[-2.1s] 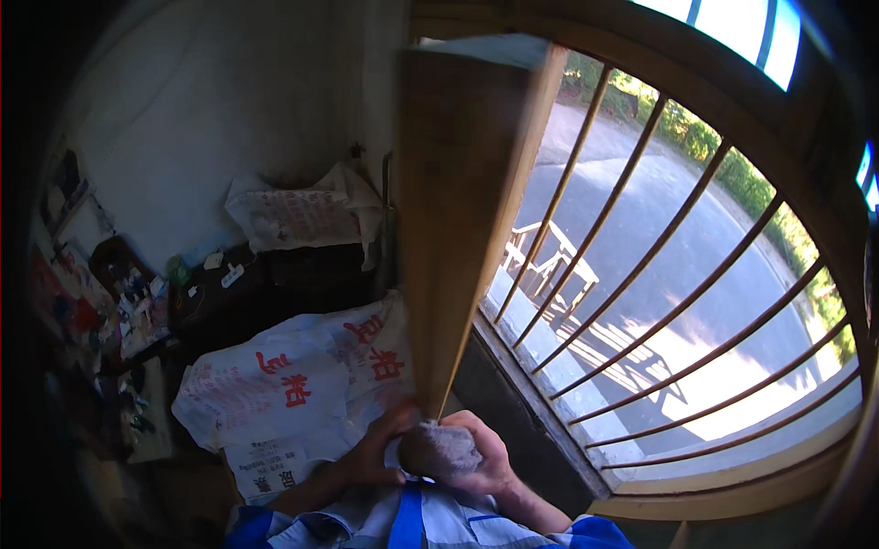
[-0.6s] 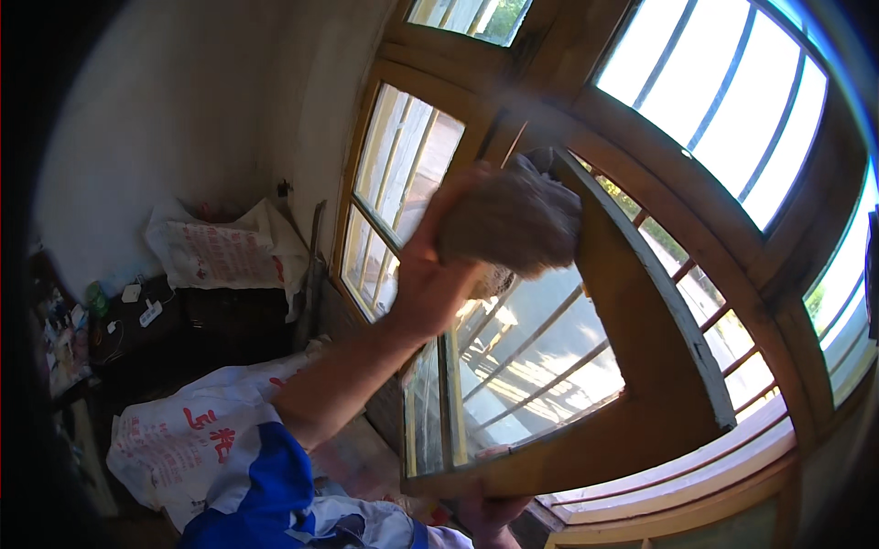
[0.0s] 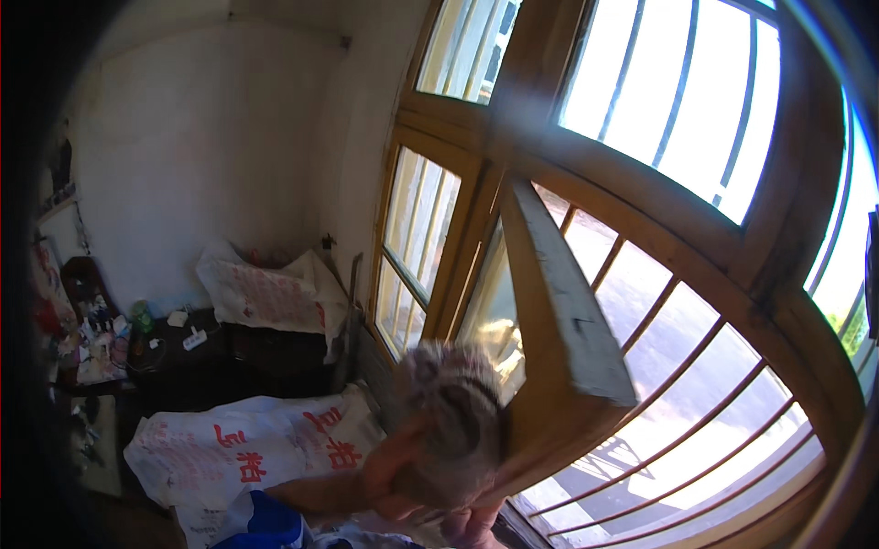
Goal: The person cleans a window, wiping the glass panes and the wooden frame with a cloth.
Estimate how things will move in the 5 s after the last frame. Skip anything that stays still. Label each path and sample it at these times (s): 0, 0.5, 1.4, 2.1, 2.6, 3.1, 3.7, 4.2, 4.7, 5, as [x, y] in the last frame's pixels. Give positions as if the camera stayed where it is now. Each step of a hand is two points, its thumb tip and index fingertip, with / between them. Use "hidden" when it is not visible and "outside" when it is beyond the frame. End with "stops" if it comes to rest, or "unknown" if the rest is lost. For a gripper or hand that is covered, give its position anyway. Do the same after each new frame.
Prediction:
grey cleaning cloth: [453, 412] [531, 201] [424, 505] [442, 512] [426, 509] [417, 495] [418, 439] [417, 504] [421, 449] [411, 503]
yellow wooden window sash with glass panes: [515, 350] [468, 361] [508, 383] [513, 386] [496, 400] [487, 398] [482, 401] [488, 401] [480, 402] [493, 399]
left hand: [430, 477]/[438, 422] [489, 249]/[497, 202] [426, 533]/[436, 527] [457, 545]/[465, 526] [436, 531]/[436, 519] [423, 512]/[424, 501] [419, 456]/[422, 440] [423, 523]/[428, 508] [420, 470]/[423, 452] [414, 519]/[417, 505]
right hand: [456, 491]/[475, 461] [437, 480]/[459, 451] [528, 494]/[507, 458] [543, 491]/[526, 451] [578, 497]/[554, 446] [559, 508]/[554, 455] [558, 517]/[561, 464] [558, 511]/[558, 451] [559, 525]/[549, 462] [586, 518]/[554, 452]

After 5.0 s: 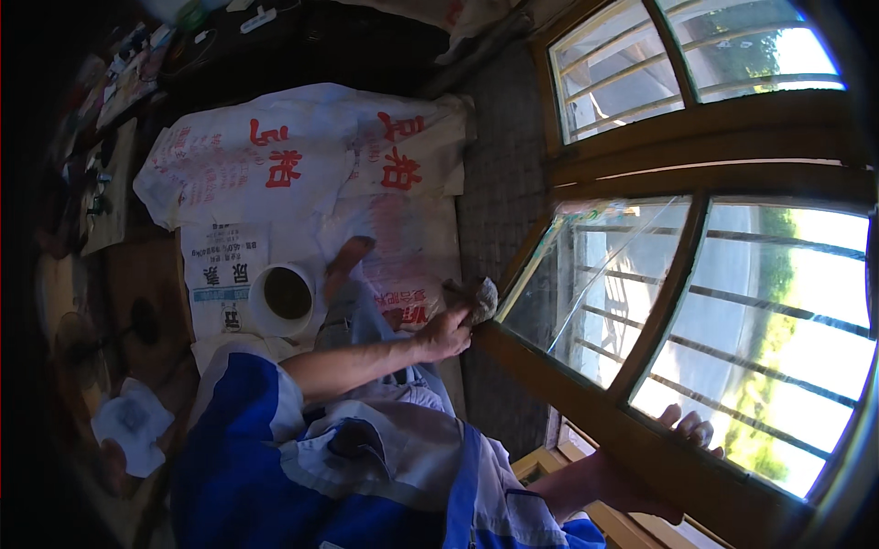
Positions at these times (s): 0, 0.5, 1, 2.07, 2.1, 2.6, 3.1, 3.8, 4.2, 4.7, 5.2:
grey cleaning cloth: [475, 302] [530, 354] [562, 379] [826, 462] hidden [674, 402] [504, 333] [461, 353] [469, 371] [508, 413] [659, 491]
yellow wooden window sash with glass panes: [721, 316] [721, 309] [727, 311] [773, 201] [778, 188] [741, 271] [711, 305] [711, 309] [711, 271] [714, 244] [743, 274]
left hand: [468, 325]/[480, 308] [516, 415]/[539, 389] [510, 428]/[547, 393] [729, 546]/[787, 513] unknown
right hand: [681, 522]/[720, 440] [669, 520]/[711, 425] [666, 510]/[703, 413] [696, 447]/[707, 363] [698, 447]/[712, 364] [686, 462]/[708, 390] [691, 487]/[711, 421] [668, 517]/[708, 430] [596, 445]/[649, 391] [498, 430]/[523, 375] [652, 495]/[692, 508]

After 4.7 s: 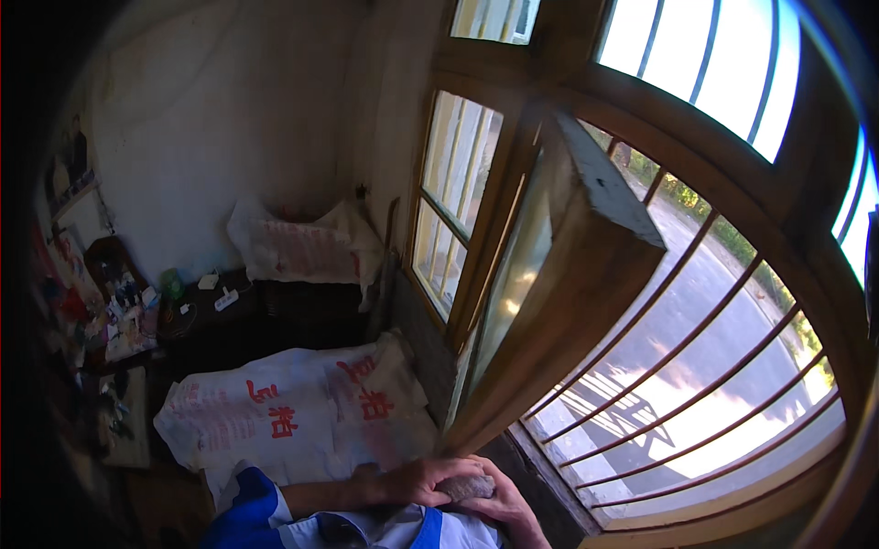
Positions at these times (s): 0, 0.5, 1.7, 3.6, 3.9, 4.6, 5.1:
grey cleaning cloth: [466, 487] [580, 456] [536, 472] [540, 480] [521, 460] [460, 482] [598, 360]
yellow wooden window sash with glass panes: [519, 302] [508, 300] [555, 331] hidden hidden hidden [482, 285]
left hand: [453, 498]/[481, 475] [605, 286]/[680, 204] [729, 269]/[765, 257] unknown
right hand: [465, 502]/[468, 461] [595, 468]/[645, 448] [529, 470]/[551, 464] [519, 489]/[552, 483] [500, 468]/[539, 463] [449, 487]/[462, 478] [583, 378]/[633, 357]

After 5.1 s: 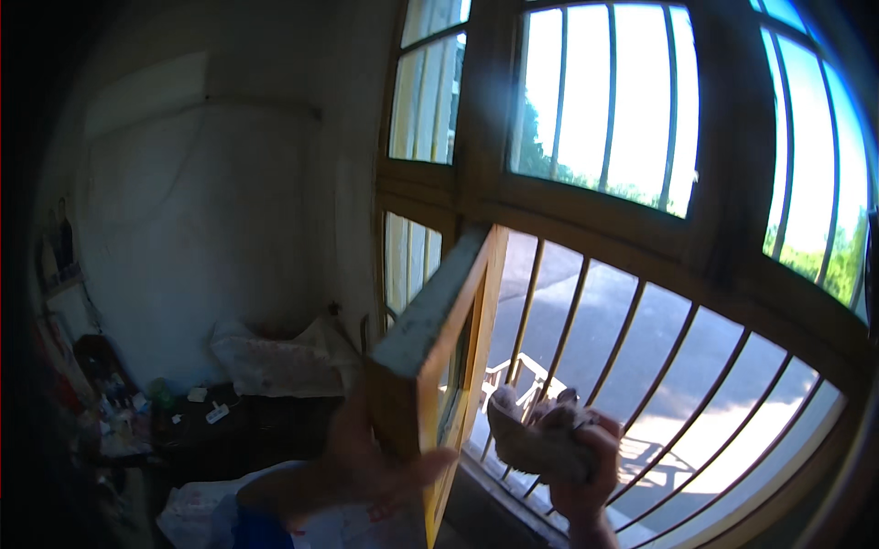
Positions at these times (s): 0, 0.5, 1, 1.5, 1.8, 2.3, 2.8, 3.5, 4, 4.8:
grey cleaning cloth: [543, 439] [419, 271] [473, 213] [372, 301] [329, 291] [472, 231] [401, 220] [524, 294] [618, 355] [456, 443]
yellow wooden window sash with glass panes: [442, 391] [456, 395] [448, 359] [446, 403] [440, 411] [420, 365] [373, 370] [369, 354] [378, 352] [382, 363]
left hand: [438, 460]/[389, 345] [429, 447]/[390, 345] [403, 437]/[385, 345] [415, 437]/[372, 330] [424, 434]/[387, 345] [386, 436]/[360, 347] [282, 338]/[284, 301] [270, 285]/[284, 275] [280, 273]/[296, 267] [384, 445]/[386, 400]
right hand: [533, 456]/[573, 430] [420, 286]/[398, 229] [470, 211]/[456, 192] [384, 298]/[350, 249] [356, 340]/[324, 313] [476, 212]/[462, 201] [412, 224]/[398, 206] [533, 263]/[536, 254] [658, 309]/[649, 280] [466, 434]/[478, 411]

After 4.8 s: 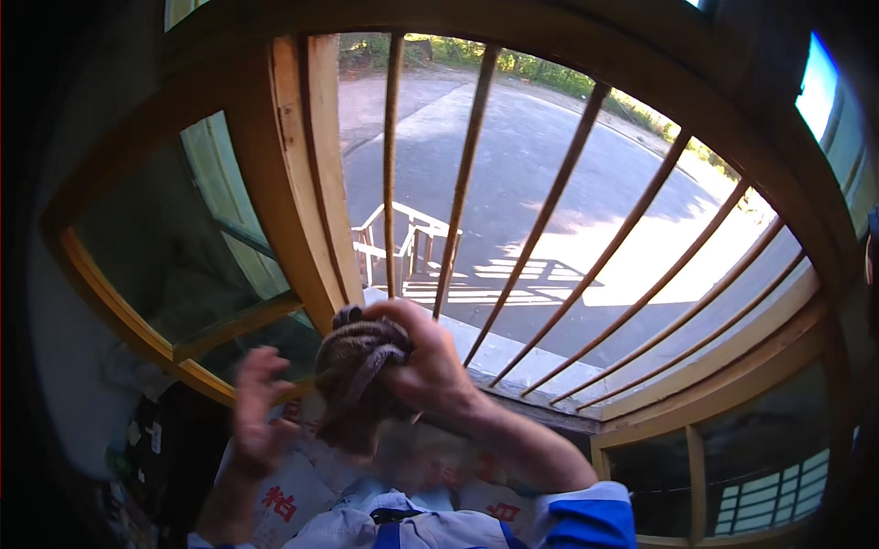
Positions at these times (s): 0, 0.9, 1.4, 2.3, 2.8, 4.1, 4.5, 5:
grey cleaning cloth: [360, 373] [747, 308] [736, 257] [451, 98] [749, 276] [541, 149] [326, 82] [341, 113]
left hand: [272, 426]/[243, 348] [394, 207]/[383, 164] [372, 175]/[373, 177] [414, 87]/[431, 85] [374, 162]/[368, 165] [437, 178]/[420, 168] [432, 192]/[427, 184] [374, 186]/[404, 172]
right hand: [365, 353]/[367, 312] [779, 316]/[785, 304] [775, 243]/[789, 239] [419, 130]/[504, 92] [765, 213]/[753, 184] [465, 104]/[520, 88] [322, 102]/[344, 62] [354, 62]/[333, 54]

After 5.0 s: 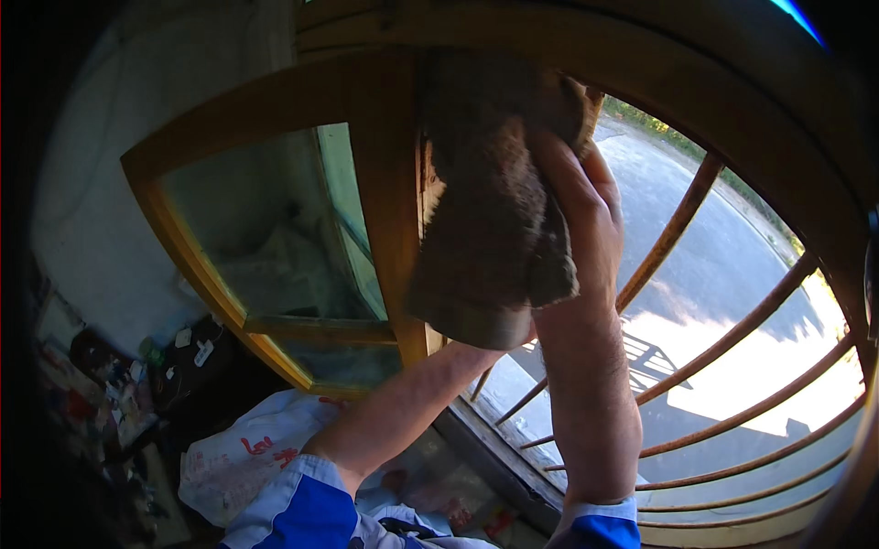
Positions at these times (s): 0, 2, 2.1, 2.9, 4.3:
grey cleaning cloth: [494, 199] [459, 376] [458, 355] [535, 153] [750, 276]
left hand: [514, 255]/[550, 250] [430, 390]/[440, 340] [422, 369]/[430, 312] [507, 96]/[538, 90] [747, 318]/[780, 276]
right hand: [525, 134]/[498, 107] [701, 444]/[738, 430] [694, 428]/[727, 413] [688, 419]/[698, 411] [692, 411]/[696, 403]

